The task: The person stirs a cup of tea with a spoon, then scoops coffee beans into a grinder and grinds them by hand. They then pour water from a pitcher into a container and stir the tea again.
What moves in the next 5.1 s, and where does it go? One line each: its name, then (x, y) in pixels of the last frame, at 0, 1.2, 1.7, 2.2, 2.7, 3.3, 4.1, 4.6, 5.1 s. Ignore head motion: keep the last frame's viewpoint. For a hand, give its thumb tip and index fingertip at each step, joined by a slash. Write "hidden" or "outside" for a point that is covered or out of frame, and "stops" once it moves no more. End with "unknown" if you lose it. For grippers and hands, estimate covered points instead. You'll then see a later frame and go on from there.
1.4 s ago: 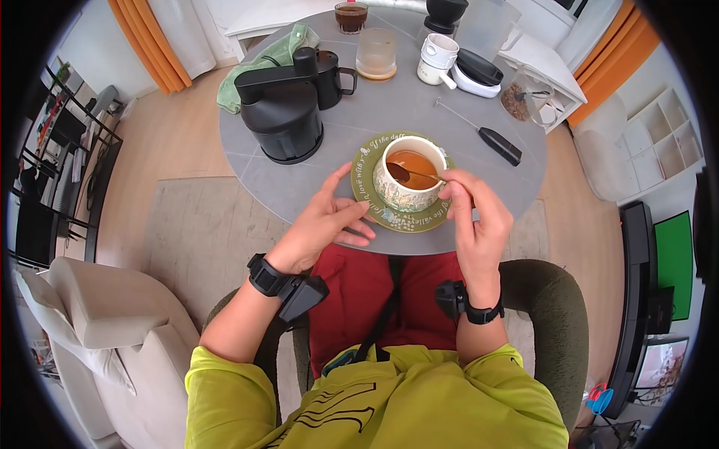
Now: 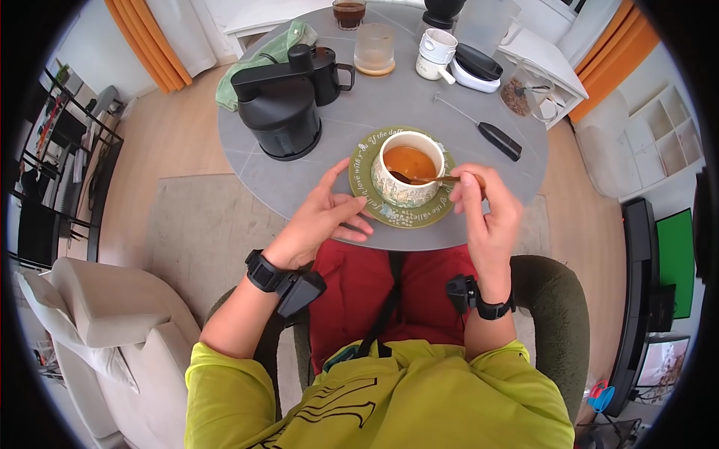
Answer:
gold teaspoon: (431, 180) (432, 171) (438, 201) (430, 191) (428, 178) (430, 178) (424, 161) (443, 170) (444, 146)
right hand: (463, 177)/(458, 174) (461, 175)/(456, 167) (467, 206)/(463, 190) (457, 200)/(452, 188) (461, 175)/(449, 169) (462, 175)/(454, 172) (453, 162)/(446, 159) (474, 157)/(467, 157) (471, 157)/(466, 151)

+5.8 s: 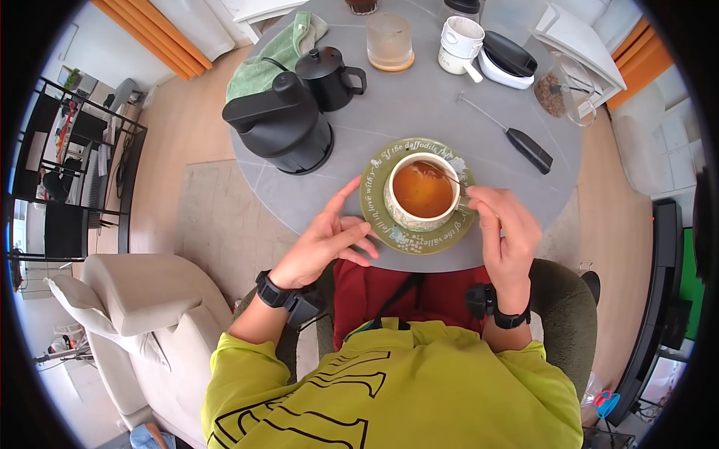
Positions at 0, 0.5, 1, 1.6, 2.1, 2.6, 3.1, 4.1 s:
gold teaspoon: (448, 177) (435, 200) (458, 202) (458, 186) (437, 191) (450, 210) (453, 186) (459, 201)
right hand: (475, 202)/(475, 192) (468, 211)/(464, 203) (486, 210)/(484, 204) (485, 207)/(484, 198) (463, 216)/(462, 203) (480, 216)/(477, 211) (478, 213)/(478, 200) (511, 226)/(500, 212)

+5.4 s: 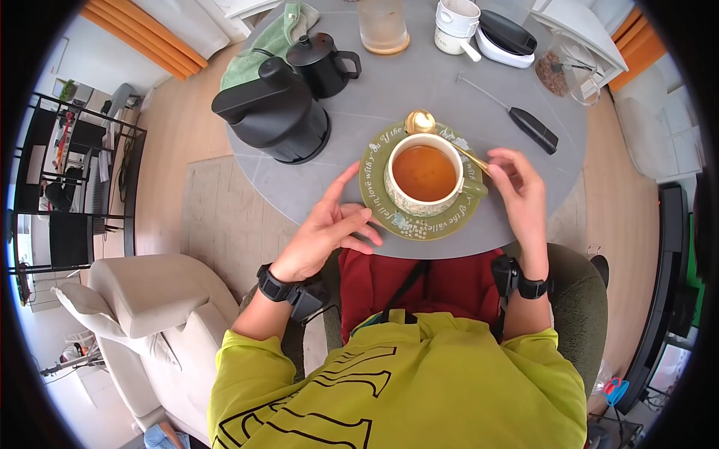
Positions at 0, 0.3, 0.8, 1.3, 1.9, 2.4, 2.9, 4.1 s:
floral teacup with green handle: (424, 175) (424, 175) (423, 174) (420, 172) (446, 172) (452, 155) (455, 178) (453, 179)
right hand: (495, 164)/(493, 156) (504, 180)/(494, 177) (471, 184)/(468, 198) (468, 178)/(469, 202) (506, 184)/(501, 214) (513, 174)/(507, 204) (520, 190)/(513, 214) (530, 189)/(510, 213)

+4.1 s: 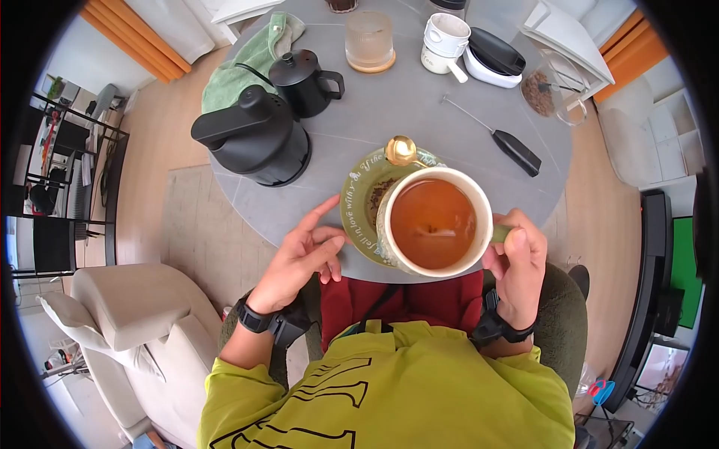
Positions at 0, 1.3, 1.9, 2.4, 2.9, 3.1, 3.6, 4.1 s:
floral teacup with green handle: (434, 222) (460, 275) (468, 262) (429, 201) (409, 205) stops
right hand: (510, 228)/(489, 248) (546, 375)/(541, 307) (602, 305)/(554, 262) (506, 213)/(490, 242) (466, 219)/(457, 243) (461, 219)/(453, 244) (458, 222)/(451, 240) (453, 226)/(446, 227)

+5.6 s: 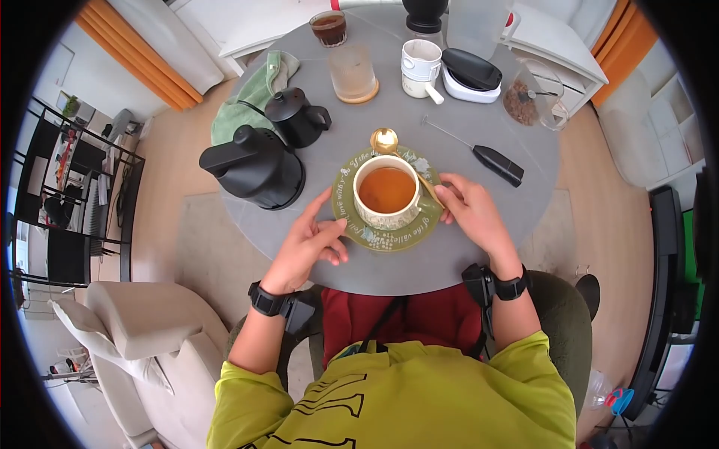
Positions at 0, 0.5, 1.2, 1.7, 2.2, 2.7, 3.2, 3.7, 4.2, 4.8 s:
left hand: (343, 223)/(331, 192) (347, 205)/(333, 177) (334, 279)/(335, 249) (324, 286)/(312, 310) (318, 280)/(309, 304) (321, 279)/(312, 300) (321, 277)/(313, 298) stops
right hand: (437, 187)/(434, 183) (446, 176)/(442, 175) (508, 184)/(513, 163) (545, 131)/(551, 122) (547, 91)/(554, 93) (564, 82)/(562, 74) (559, 79)/(557, 73) (560, 81)/(558, 78) (541, 66)/(547, 57) (429, 97)/(434, 104)

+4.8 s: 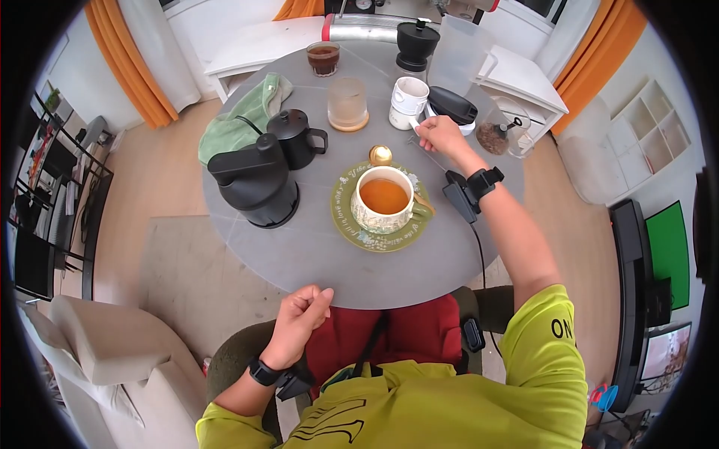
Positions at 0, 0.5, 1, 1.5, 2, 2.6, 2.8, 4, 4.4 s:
white scale with black tray: (452, 110) (452, 110) (452, 110) (448, 112) (448, 113) (449, 124) stops
right hand: (415, 128)/(418, 135) (399, 132)/(402, 138) (454, 102)/(465, 84) (459, 125)/(452, 87) (461, 131)/(445, 88) (463, 143)/(444, 99) (464, 145)/(445, 99) (513, 121)/(516, 118) (530, 117)/(531, 118)

